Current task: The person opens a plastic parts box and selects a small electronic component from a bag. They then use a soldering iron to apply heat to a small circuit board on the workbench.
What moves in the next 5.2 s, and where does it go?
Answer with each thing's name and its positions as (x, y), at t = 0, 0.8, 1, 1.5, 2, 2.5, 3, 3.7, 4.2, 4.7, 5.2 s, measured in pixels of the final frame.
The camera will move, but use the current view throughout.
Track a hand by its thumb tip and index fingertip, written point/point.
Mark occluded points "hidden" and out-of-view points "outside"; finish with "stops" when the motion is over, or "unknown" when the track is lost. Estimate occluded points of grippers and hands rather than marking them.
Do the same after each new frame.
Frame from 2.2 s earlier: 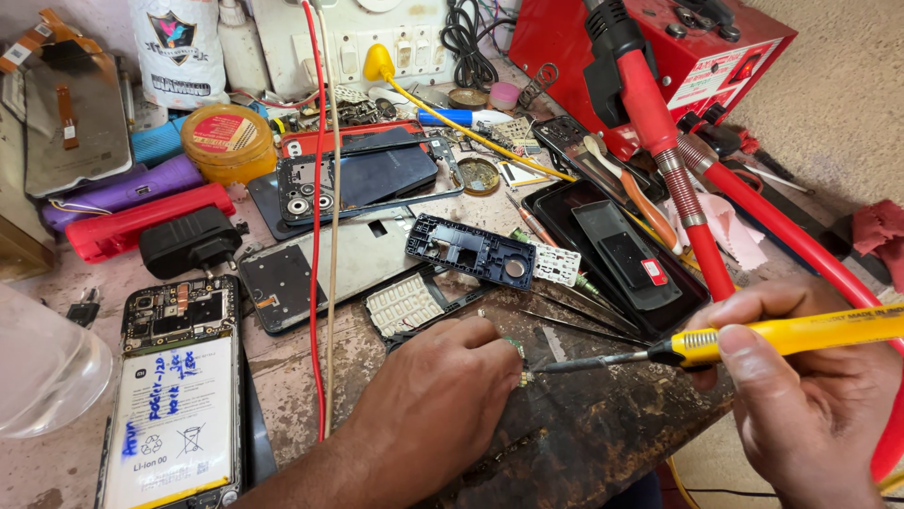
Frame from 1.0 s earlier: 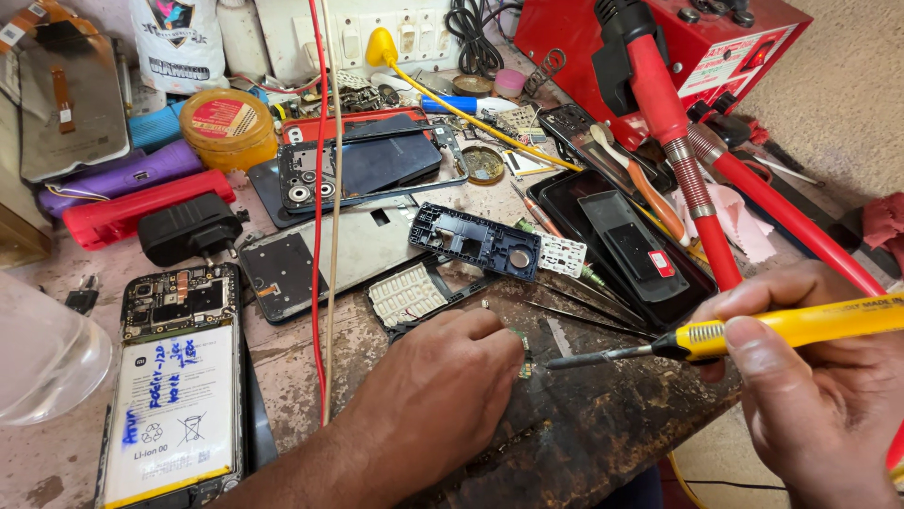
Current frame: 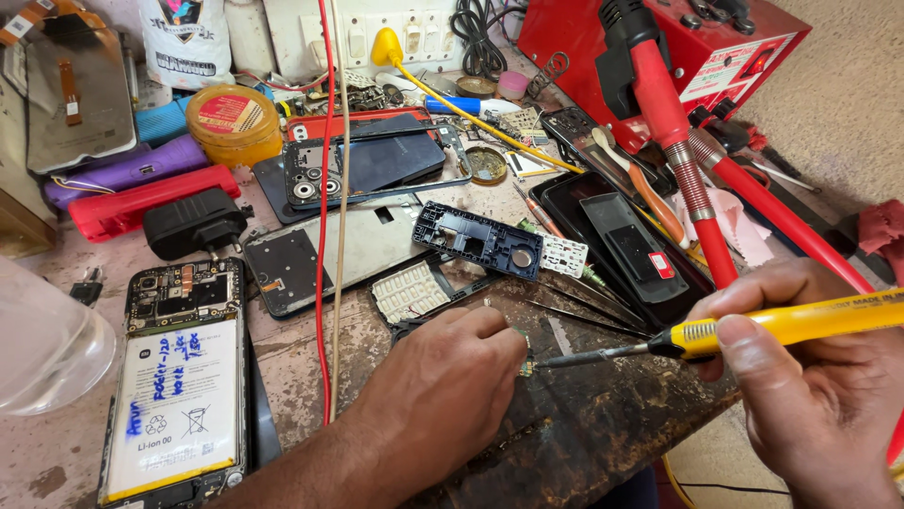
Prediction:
right hand: (735, 324)/(730, 304) (735, 320)/(730, 305) (735, 322)/(726, 303) (731, 321)/(723, 305) (732, 322)/(724, 305) (736, 329)/(726, 309) (741, 332)/(729, 312) (737, 338)/(727, 316) stops

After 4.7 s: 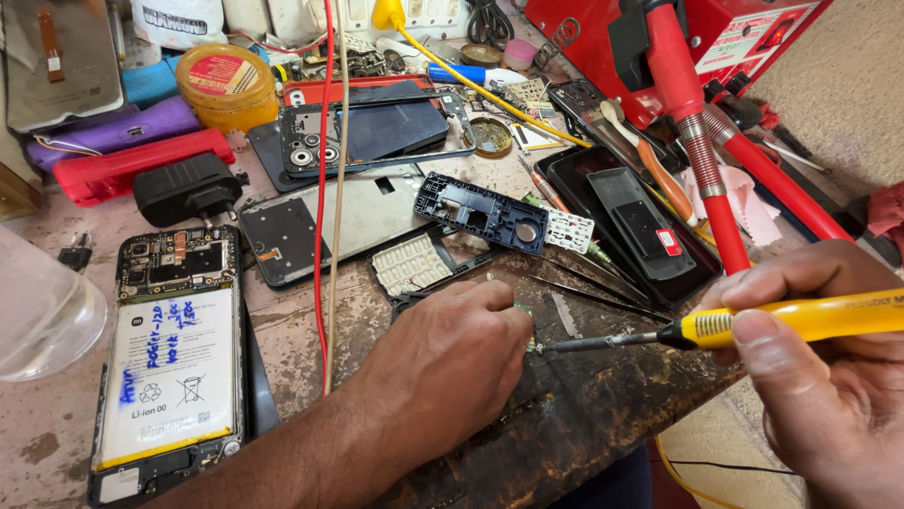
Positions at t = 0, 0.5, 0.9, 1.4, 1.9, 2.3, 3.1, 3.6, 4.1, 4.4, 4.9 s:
right hand: (751, 323)/(752, 298) (753, 319)/(754, 295) (743, 314)/(744, 290) (744, 306)/(736, 290) (740, 303)/(731, 291) (749, 303)/(738, 289) (759, 308)/(752, 293) (764, 318)/(763, 302) (769, 317)/(764, 302) (769, 317)/(766, 297) (763, 317)/(761, 305)

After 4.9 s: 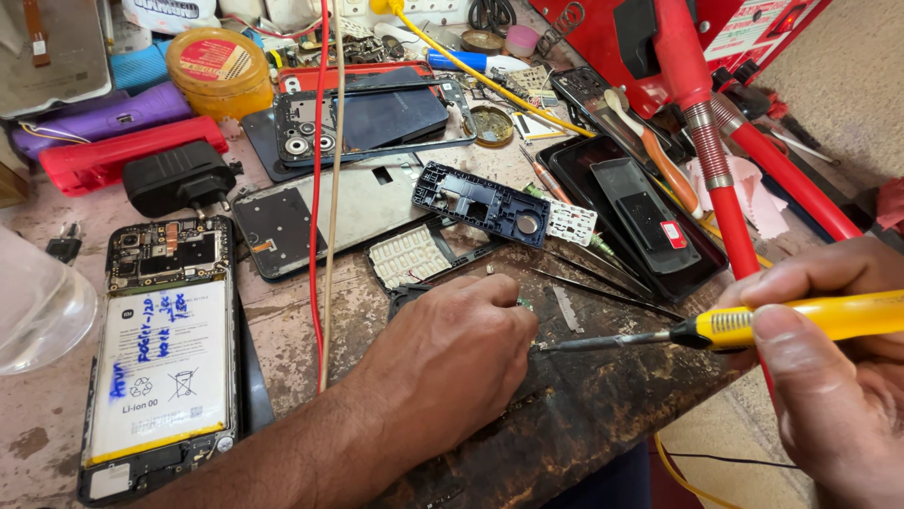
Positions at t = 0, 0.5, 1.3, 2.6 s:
yellow soldering iron: (739, 327) (735, 325) (732, 319) (786, 333)
left hand: (521, 345)/(507, 348) (523, 340)/(507, 346) (527, 344)/(510, 347) (529, 151)/(508, 90)
right hand: (776, 311)/(773, 298) (775, 314)/(773, 309) (763, 304)/(751, 286) (837, 362)/(797, 340)

